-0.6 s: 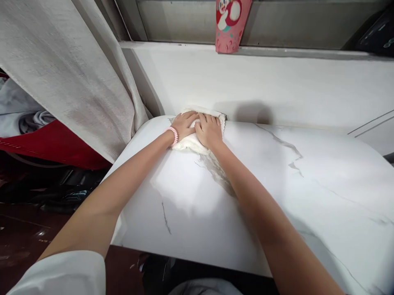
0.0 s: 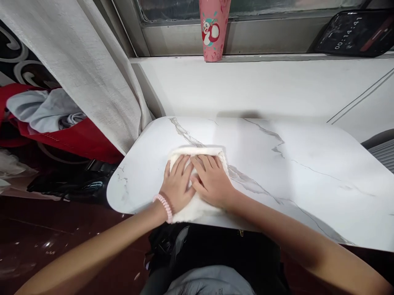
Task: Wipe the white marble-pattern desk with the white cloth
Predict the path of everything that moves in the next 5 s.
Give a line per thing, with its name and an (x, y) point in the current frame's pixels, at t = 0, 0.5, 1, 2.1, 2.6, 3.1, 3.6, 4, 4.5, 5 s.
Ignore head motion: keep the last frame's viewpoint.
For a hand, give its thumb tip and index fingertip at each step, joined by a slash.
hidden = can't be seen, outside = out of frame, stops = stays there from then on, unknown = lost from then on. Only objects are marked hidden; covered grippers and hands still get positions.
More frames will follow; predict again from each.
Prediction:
white cloth: (194, 182) (215, 199) (225, 135) (238, 154) (270, 205) (268, 162) (263, 131) (267, 132) (285, 180) (323, 217)
left hand: (194, 178)/(194, 161) (214, 194)/(215, 171) (226, 133)/(226, 124) (242, 147)/(240, 137) (274, 199)/(269, 177) (273, 156)/(267, 144) (267, 124)/(263, 118) (272, 126)/(268, 119) (294, 175)/(283, 157) (334, 211)/(315, 183)
right hand: (193, 176)/(190, 159) (212, 192)/(207, 171) (224, 129)/(222, 121) (241, 145)/(236, 135) (274, 197)/(263, 175) (270, 151)/(262, 141) (266, 121)/(258, 117) (272, 123)/(264, 118) (296, 172)/(282, 157) (329, 205)/(316, 182)

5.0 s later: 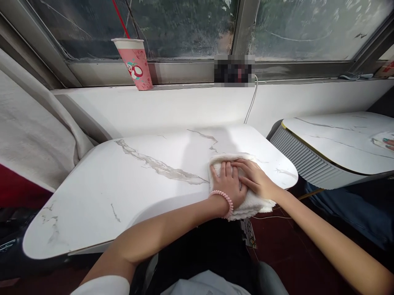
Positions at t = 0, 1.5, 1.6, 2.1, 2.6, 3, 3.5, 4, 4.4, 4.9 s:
white cloth: (240, 187) (226, 134) (228, 136) (248, 160) (262, 171) (251, 152) (243, 133) (244, 133) (259, 146) (270, 168)
left hand: (244, 180)/(235, 166) (228, 129)/(225, 125) (231, 131)/(227, 126) (252, 153)/(246, 144) (265, 164)/(258, 153) (254, 146)/(250, 140) (246, 127)/(243, 125) (248, 128)/(245, 124) (264, 141)/(257, 135) (277, 159)/(269, 150)
right hand: (239, 177)/(230, 164) (226, 127)/(222, 125) (229, 129)/(225, 127) (250, 150)/(243, 144) (262, 160)/(254, 153) (252, 144)/(246, 139) (245, 126)/(240, 124) (246, 128)/(242, 124) (261, 139)/(255, 134) (274, 157)/(266, 149)

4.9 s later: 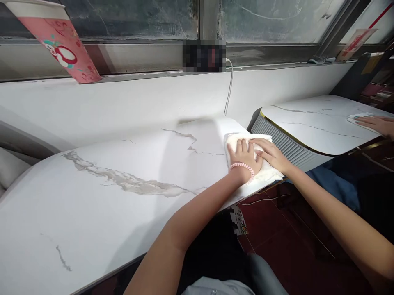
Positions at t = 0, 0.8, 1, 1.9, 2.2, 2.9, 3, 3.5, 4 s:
white cloth: (252, 162) (238, 164) (231, 154) (209, 128) (209, 133) (223, 180) (227, 183) (210, 177) (184, 144)
left hand: (259, 153)/(251, 143) (244, 157)/(237, 146) (235, 150)/(230, 141) (210, 120)/(208, 118) (211, 126)/(207, 122) (227, 173)/(218, 159) (231, 177)/(222, 163) (214, 171)/(210, 157) (185, 139)/(183, 132)
right hand: (255, 151)/(247, 143) (239, 153)/(232, 146) (231, 146)/(226, 141) (209, 120)/(205, 118) (209, 124)/(205, 123) (222, 171)/(212, 159) (226, 175)/(215, 161) (208, 167)/(201, 156) (182, 136)/(179, 132)

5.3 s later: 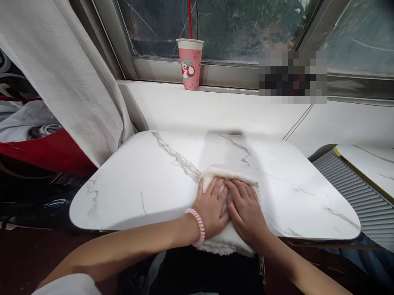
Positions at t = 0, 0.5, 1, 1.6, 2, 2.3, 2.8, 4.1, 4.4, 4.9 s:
white cloth: (228, 210) (207, 171) (204, 145) (196, 145) (194, 171) (191, 194) (173, 208) (166, 143) (165, 139) (147, 143)
left hand: (231, 206)/(228, 185) (208, 167)/(210, 156) (205, 140)/(207, 135) (195, 142)/(198, 135) (194, 167)/(195, 157) (191, 186)/(193, 173) (174, 199)/(178, 184) (167, 140)/(171, 134) (166, 135)/(171, 130) (146, 141)/(151, 135)
right hand: (229, 199)/(224, 183) (209, 162)/(206, 153) (206, 137)/(204, 133) (198, 139)/(196, 135) (196, 162)/(193, 155) (194, 181)/(191, 170) (174, 194)/(174, 178) (167, 136)/(168, 133) (167, 130)/(168, 129) (146, 136)/(148, 132)

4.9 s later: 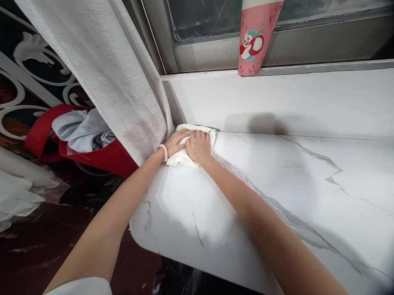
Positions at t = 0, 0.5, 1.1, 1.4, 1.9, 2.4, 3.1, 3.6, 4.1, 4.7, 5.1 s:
white cloth: (190, 146) (176, 192) (176, 215) (199, 167) (225, 142) (230, 158) (278, 266) (276, 179) (277, 148) (292, 186) (360, 274)
left hand: (190, 144)/(193, 135) (175, 186)/(179, 171) (175, 206)/(178, 187) (200, 163)/(200, 152) (228, 137)/(227, 130) (234, 155)/(232, 144) (278, 253)/(270, 216) (284, 174)/(278, 157) (281, 144)/(281, 134) (300, 181)/(293, 163) (368, 265)/(344, 224)
right hand: (190, 138)/(191, 133) (173, 183)/(174, 168) (176, 203)/(174, 184) (201, 158)/(198, 150) (229, 133)/(223, 128) (235, 149)/(229, 141) (285, 252)/(268, 218) (285, 168)/(275, 155) (284, 140)/(278, 132) (303, 177)/(291, 162) (382, 266)/(354, 226)

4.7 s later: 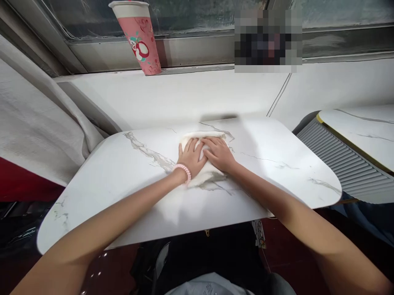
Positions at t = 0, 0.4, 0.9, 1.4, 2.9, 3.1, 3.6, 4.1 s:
white cloth: (203, 158) (227, 197) (229, 158) (216, 132) (273, 184) (259, 167) (248, 131) (251, 130)
left hand: (205, 153)/(203, 142) (232, 190)/(227, 173) (233, 152)/(230, 142) (220, 126)/(219, 122) (283, 179)/(271, 163) (271, 161)/(262, 149) (254, 125)/(250, 119) (258, 125)/(254, 120)
right hand: (205, 149)/(200, 141) (230, 186)/(221, 170) (232, 148)/(225, 141) (219, 124)/(213, 120) (276, 175)/(266, 161) (266, 157)/(258, 147) (252, 123)/(246, 118) (256, 123)/(250, 119)

